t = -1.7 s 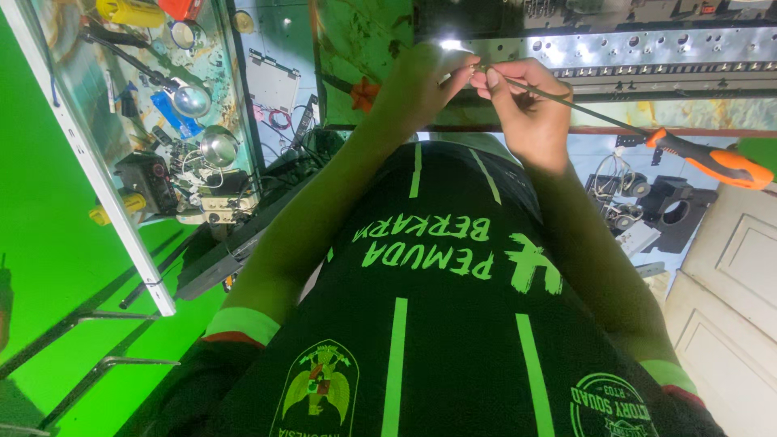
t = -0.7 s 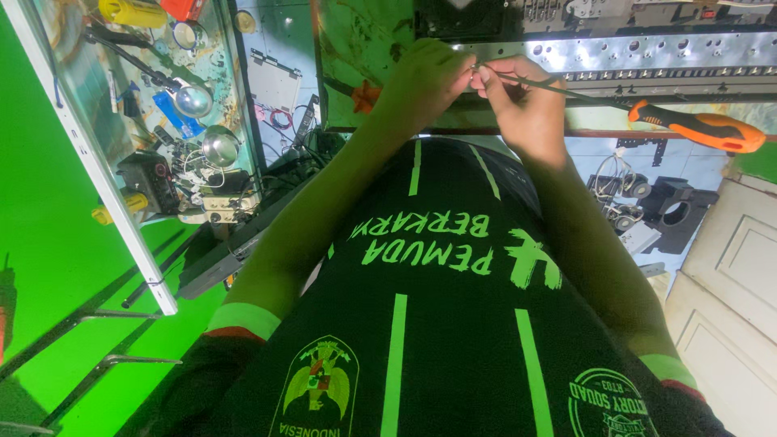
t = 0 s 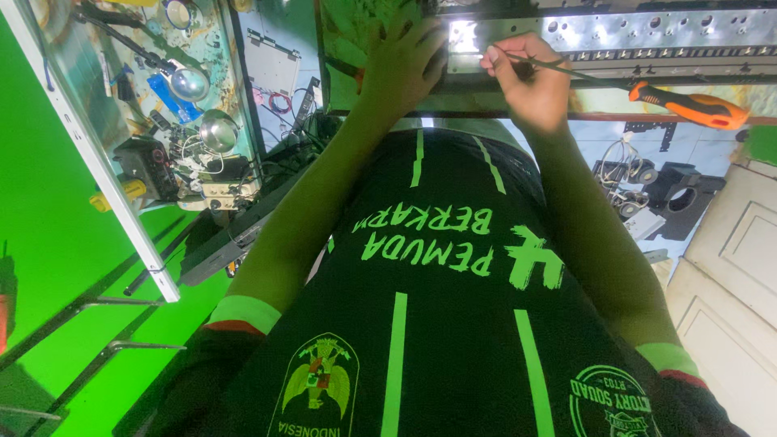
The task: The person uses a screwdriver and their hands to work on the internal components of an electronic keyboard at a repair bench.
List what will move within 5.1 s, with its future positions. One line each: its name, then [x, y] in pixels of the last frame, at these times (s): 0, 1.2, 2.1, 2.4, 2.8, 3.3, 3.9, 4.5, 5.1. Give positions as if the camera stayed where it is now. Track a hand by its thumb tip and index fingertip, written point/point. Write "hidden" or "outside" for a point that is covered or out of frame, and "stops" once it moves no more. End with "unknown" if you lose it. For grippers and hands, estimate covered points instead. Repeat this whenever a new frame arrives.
long screwdriver with orange and black handle: [634, 90] [605, 82] [596, 68] [595, 61] [589, 58] [575, 67] [540, 86] [561, 26] [529, 65]
left hand: [440, 57]/[442, 33] [456, 47]/[452, 51] [458, 44]/[452, 47] [459, 46]/[454, 44] [460, 49]/[457, 44] [460, 47]/[458, 41] [457, 46]/[456, 37] [450, 38]/[457, 19] [535, 69]/[531, 39]
right hand: [493, 52]/[494, 52] [482, 53]/[481, 52] [480, 50]/[480, 47] [483, 51]/[481, 49] [482, 47]/[483, 44] [478, 51]/[478, 44] [468, 53]/[466, 50] [475, 41]/[475, 34] [476, 58]/[463, 38]

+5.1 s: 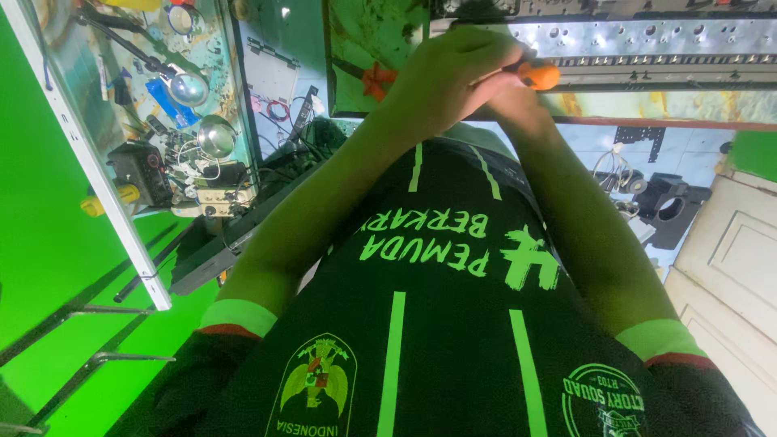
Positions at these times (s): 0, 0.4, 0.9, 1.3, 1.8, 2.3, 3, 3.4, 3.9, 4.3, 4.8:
long screwdriver with orange and black handle: [522, 74] [530, 29] [539, 20] [542, 18] [540, 16] [531, 22] [508, 9] [496, 4] [506, 18] [497, 18] [505, 12]
left hand: [527, 77]/[523, 49] [513, 48]/[523, 31] [516, 47]/outside [532, 44]/[545, 2] [521, 54]/outside [521, 44]/outside [499, 28]/outside [494, 25]/outside [491, 33]/[506, 8] [499, 31]/[507, 4] [497, 28]/outside
right hand: [471, 68]/[459, 48] [583, 32]/outside [537, 20]/outside [544, 44]/[558, 24] [534, 45]/[540, 18] [524, 16]/outside [505, 23]/outside [503, 4]/outside [523, 30]/outside [521, 28]/outside [501, 14]/outside

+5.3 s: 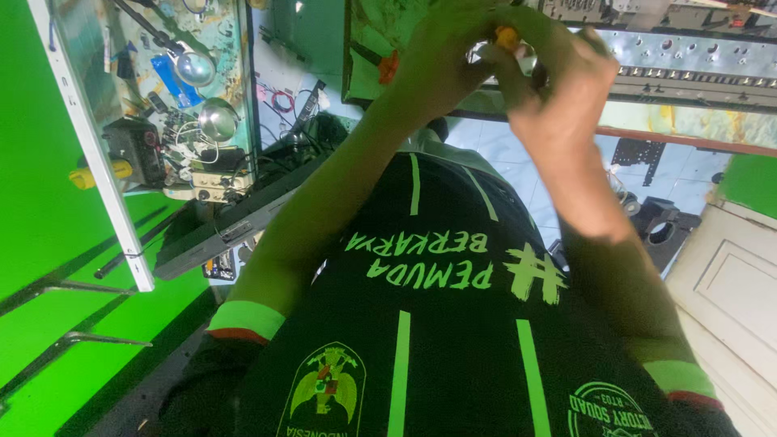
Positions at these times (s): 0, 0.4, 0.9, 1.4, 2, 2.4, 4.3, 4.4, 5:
long screwdriver with orange and black handle: [506, 38] [508, 48] [502, 49] [496, 50] [503, 30] [511, 21] [514, 22] [520, 23] [451, 35]
left hand: [499, 65]/[503, 24] [498, 62]/[508, 34] [494, 65]/[507, 32] [497, 56]/[502, 40] [500, 49]/[503, 21] [501, 44]/[511, 16] unknown
right hand: [500, 48]/[511, 14] [520, 62]/[509, 34] [535, 65]/[513, 37] [520, 56]/[506, 36] [521, 41]/[519, 17] [549, 48]/[539, 32] [525, 27]/[527, 16] [521, 32]/[528, 14] [545, 37]/[541, 39]

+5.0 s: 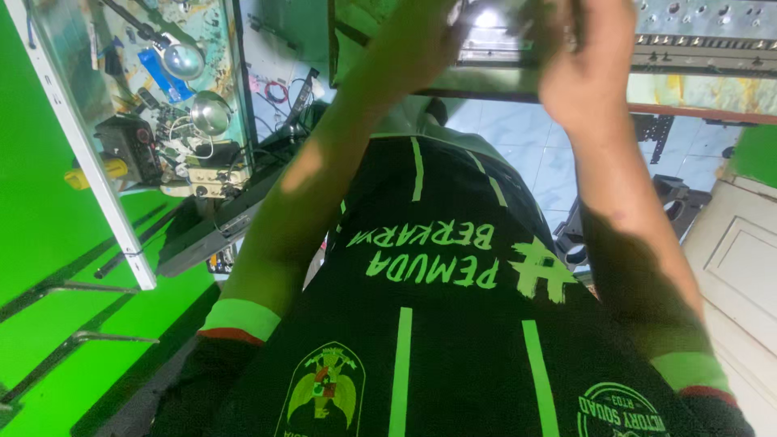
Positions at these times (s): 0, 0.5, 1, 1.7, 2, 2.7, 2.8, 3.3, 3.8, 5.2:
long screwdriver with orange and black handle: [449, 16] [408, 25] [400, 31] [393, 37] [391, 35] [410, 32] [427, 28] [567, 94] [528, 86] [523, 85]
left hand: [476, 13]/[482, 2] [429, 22]/[434, 15] [422, 16]/[423, 25] [422, 18]/[417, 32] [417, 22]/[414, 31] [440, 29]/[441, 32] [453, 35]/[455, 29] [524, 94]/[517, 22] [478, 39]/[462, 25] [472, 37]/[463, 23]
right hand: [549, 15]/[544, 17] [483, 55]/[504, 36] [490, 53]/[507, 37] [496, 40]/[495, 28] [497, 37]/[493, 30] [502, 38]/[499, 30] [502, 48]/[502, 39] [532, 71]/[522, 60] [505, 66]/[501, 54] [501, 66]/[497, 63]

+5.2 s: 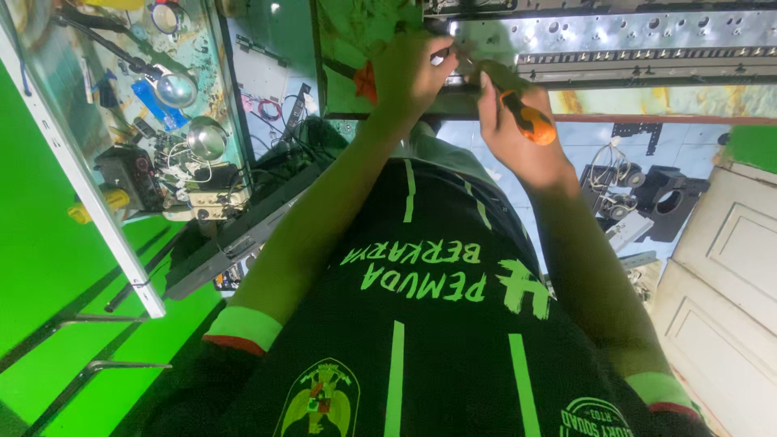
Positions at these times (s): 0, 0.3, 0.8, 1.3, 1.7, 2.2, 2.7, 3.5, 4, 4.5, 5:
long screwdriver with orange and black handle: [507, 100] [500, 92] [486, 99] [469, 64] [470, 64] [474, 63] [478, 61] [479, 39] [471, 33] [470, 28] [480, 41]
left hand: [458, 52]/[448, 39] [453, 51]/[445, 35] [479, 115]/[487, 81] [454, 81]/[468, 48] [462, 82]/[471, 40] [462, 87]/[471, 62] [472, 74]/[474, 55] [467, 52]/[471, 37] [469, 57]/[470, 28] [463, 44]/[474, 20] [475, 53]/[481, 26]
right hand: [485, 83]/[481, 79] [478, 76]/[476, 78] [468, 94]/[471, 97] [484, 110]/[496, 58] [475, 69]/[480, 46] [481, 104]/[473, 64] [469, 71]/[468, 44] [460, 52]/[478, 26] [457, 54]/[471, 27] [476, 40]/[474, 27] [484, 61]/[486, 31]

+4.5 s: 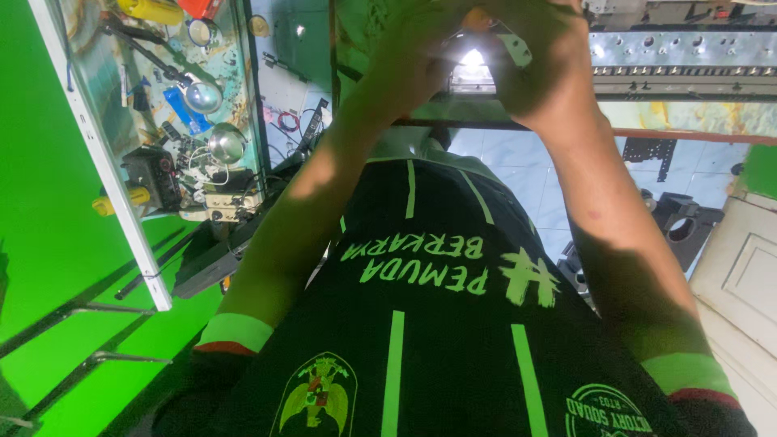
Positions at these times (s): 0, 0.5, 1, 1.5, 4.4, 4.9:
long screwdriver with orange and black handle: [477, 21] [488, 35] [492, 33] [490, 50] [496, 40] hidden
left hand: [470, 40]/[481, 16] [483, 49]/[488, 23] [487, 47]/[494, 18] [488, 62]/[489, 46] unknown
right hand: [484, 28]/[481, 14] [491, 53]/[494, 20] [501, 47]/[493, 24] [486, 66]/[471, 46] [532, 63]/[526, 51] unknown

